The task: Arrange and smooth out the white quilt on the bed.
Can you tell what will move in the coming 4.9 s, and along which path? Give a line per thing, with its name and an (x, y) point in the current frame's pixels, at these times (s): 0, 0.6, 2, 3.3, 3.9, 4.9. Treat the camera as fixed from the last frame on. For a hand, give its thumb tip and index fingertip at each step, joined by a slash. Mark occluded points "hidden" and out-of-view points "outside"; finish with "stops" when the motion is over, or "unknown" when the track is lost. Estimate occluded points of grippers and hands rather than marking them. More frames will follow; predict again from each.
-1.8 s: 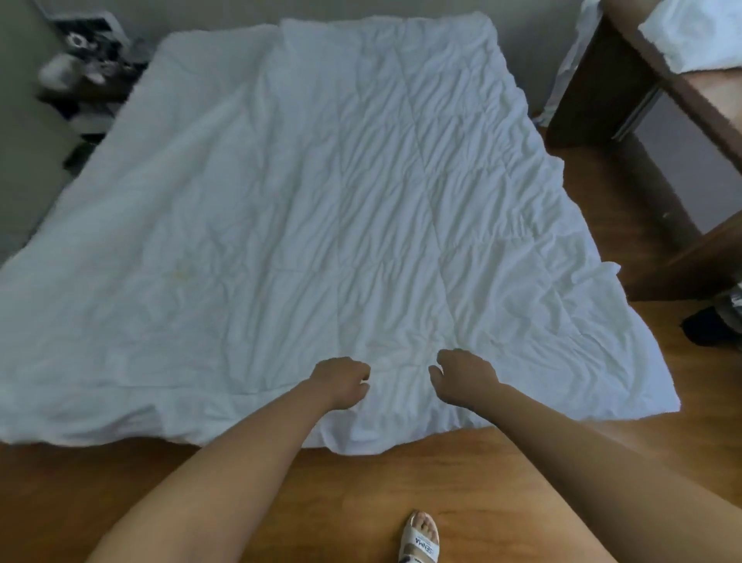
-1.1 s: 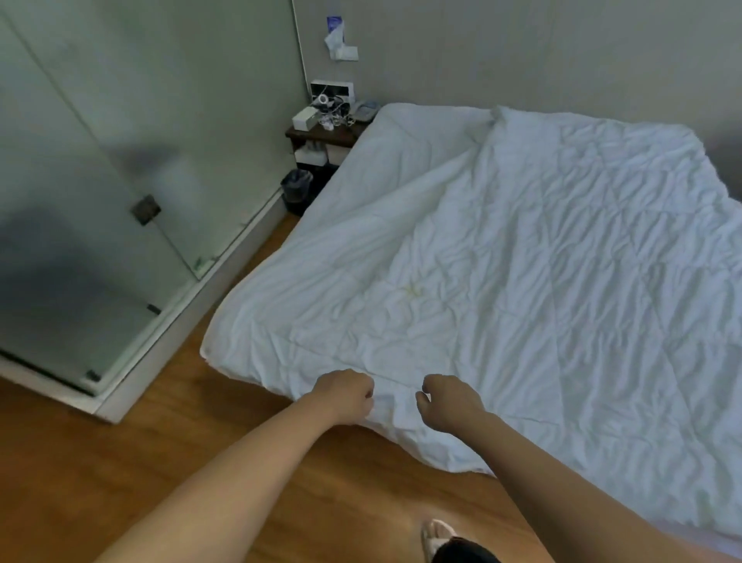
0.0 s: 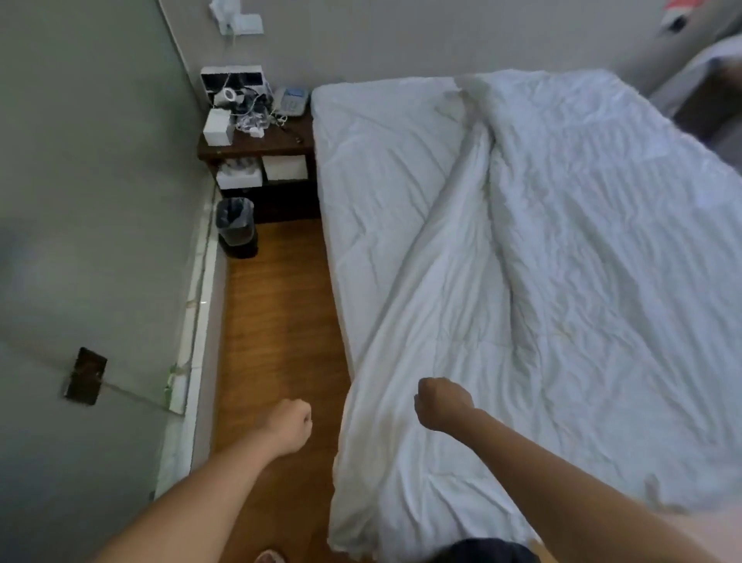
white quilt: (568, 255) (568, 255) (504, 202) (477, 121) (465, 122) (425, 98)
left hand: (304, 421)/(302, 436) (304, 263)/(299, 271) (386, 194)/(394, 200) (389, 116)/(392, 111) (394, 98)/(389, 114) (352, 97)/(345, 89)
right hand: (421, 395)/(429, 405) (388, 307)/(401, 304) (365, 237)/(369, 237) (408, 113)/(415, 118) (398, 112)/(396, 107) (381, 89)/(386, 89)

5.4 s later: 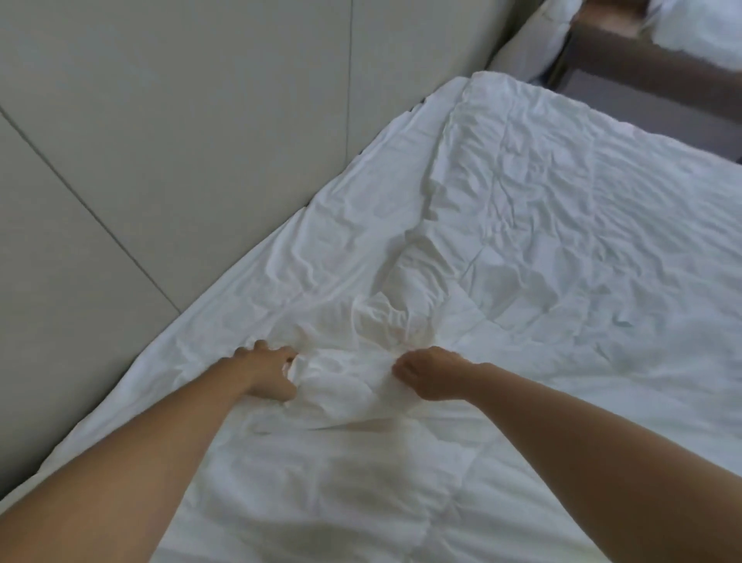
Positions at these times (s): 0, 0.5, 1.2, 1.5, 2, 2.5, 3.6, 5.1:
white quilt: (545, 302) (518, 241) (402, 234) (401, 225) (396, 274) (370, 357) (629, 560) outside
left hand: (297, 388)/(292, 349) (377, 349)/(376, 326) (278, 232)/(257, 226) (277, 258)/(257, 263) (230, 312)/(200, 302) (109, 446)/(67, 434) outside outside
right hand: (395, 362)/(404, 375) (407, 255)/(447, 265) (345, 160)/(352, 151) (308, 217)/(316, 208) (290, 272)/(309, 247) (233, 408)/(261, 356) outside outside

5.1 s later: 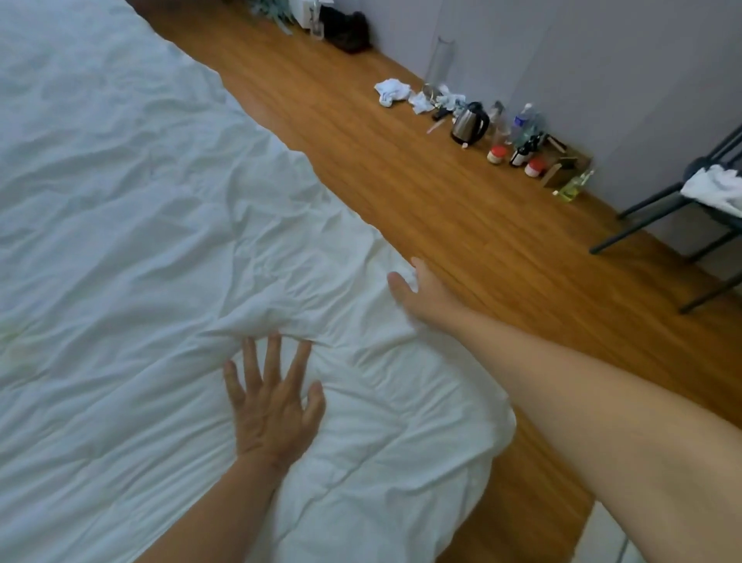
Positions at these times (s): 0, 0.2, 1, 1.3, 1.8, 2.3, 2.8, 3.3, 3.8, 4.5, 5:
white quilt: (174, 255) (158, 257) (146, 232) (153, 216) (154, 254) (146, 238) (211, 242) (194, 298) (35, 193) outside outside
left hand: (313, 386)/(299, 344) (312, 371)/(294, 349) (353, 207)/(307, 220) (363, 212)/(303, 213) (336, 258)/(315, 247) (399, 274)/(385, 304) (475, 324)/(442, 325) (503, 345)/(509, 358) (181, 156)/(145, 153) (91, 2)/(73, 3) outside/(56, 2)
right hand: (389, 275)/(414, 258) (339, 268)/(373, 253) (278, 159)/(291, 152) (245, 173)/(222, 162) (260, 180)/(242, 183) (293, 162)/(265, 173) (339, 206)/(329, 223) (400, 232)/(384, 270) (137, 116)/(99, 110) (91, 1)/outside outside

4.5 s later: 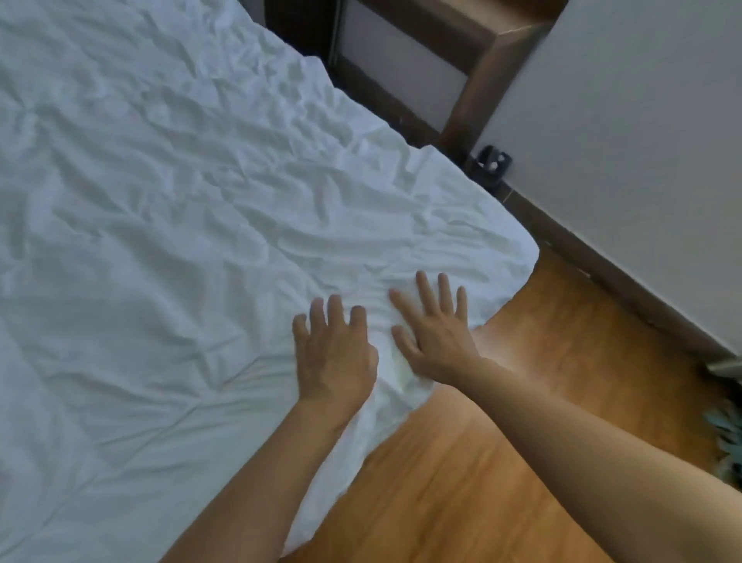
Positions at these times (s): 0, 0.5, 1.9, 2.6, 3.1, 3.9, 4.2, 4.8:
white quilt: (197, 232) (329, 141) (268, 42) outside outside outside outside outside
left hand: (356, 342)/(353, 317) (418, 274)/(402, 277) (384, 161)/(361, 141) (295, 53)/(272, 69) outside/(186, 6) outside outside outside
right hand: (397, 326)/(397, 289) (434, 232)/(428, 201) (337, 83)/(315, 66) (223, 15)/(204, 7) outside outside outside outside

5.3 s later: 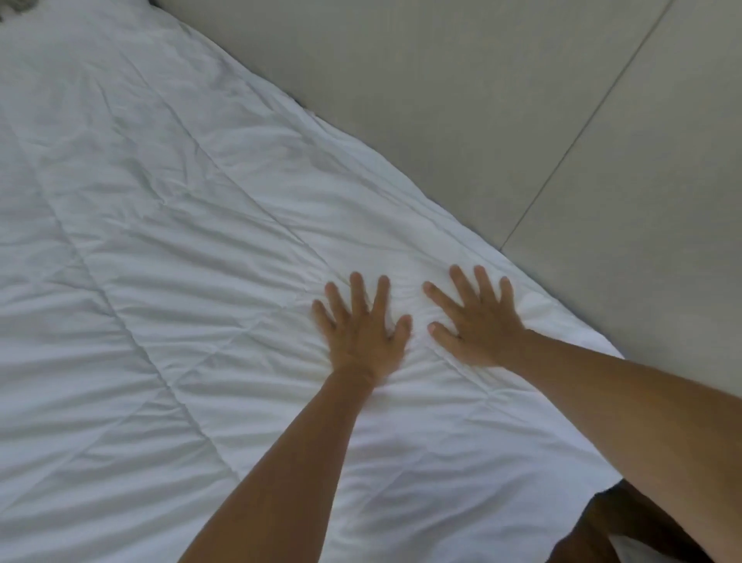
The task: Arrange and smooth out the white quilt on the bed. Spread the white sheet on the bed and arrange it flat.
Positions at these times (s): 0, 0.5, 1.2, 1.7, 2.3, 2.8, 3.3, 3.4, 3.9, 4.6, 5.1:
white quilt: (197, 337) (189, 339) outside stops
left hand: (405, 317)/(381, 280) (426, 492)/(424, 425) unknown
right hand: (434, 324)/(433, 283) (482, 530)/(493, 466) unknown

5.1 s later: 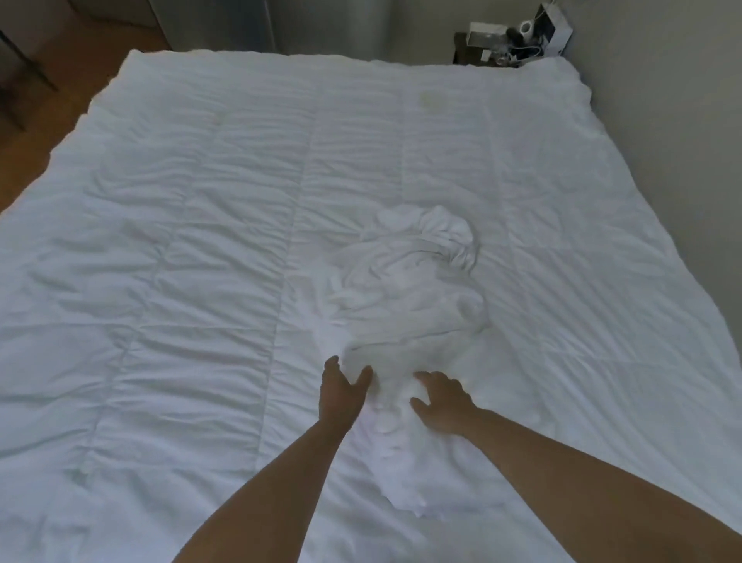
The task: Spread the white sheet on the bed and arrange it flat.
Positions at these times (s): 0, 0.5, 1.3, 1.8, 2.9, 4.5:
white sheet: (412, 342) (393, 337) (406, 353) (406, 356) (490, 305) (35, 429)
left hand: (370, 369)/(335, 360) (358, 342)/(352, 348) (444, 320)/(408, 297) (409, 343)/(417, 355) (407, 159)/(412, 156) (83, 343)/(87, 348)
right hand: (411, 399)/(419, 372) (425, 377)/(424, 384) (389, 428)/(402, 429) (441, 372)/(458, 321) (503, 235)/(514, 221) (190, 425)/(102, 450)

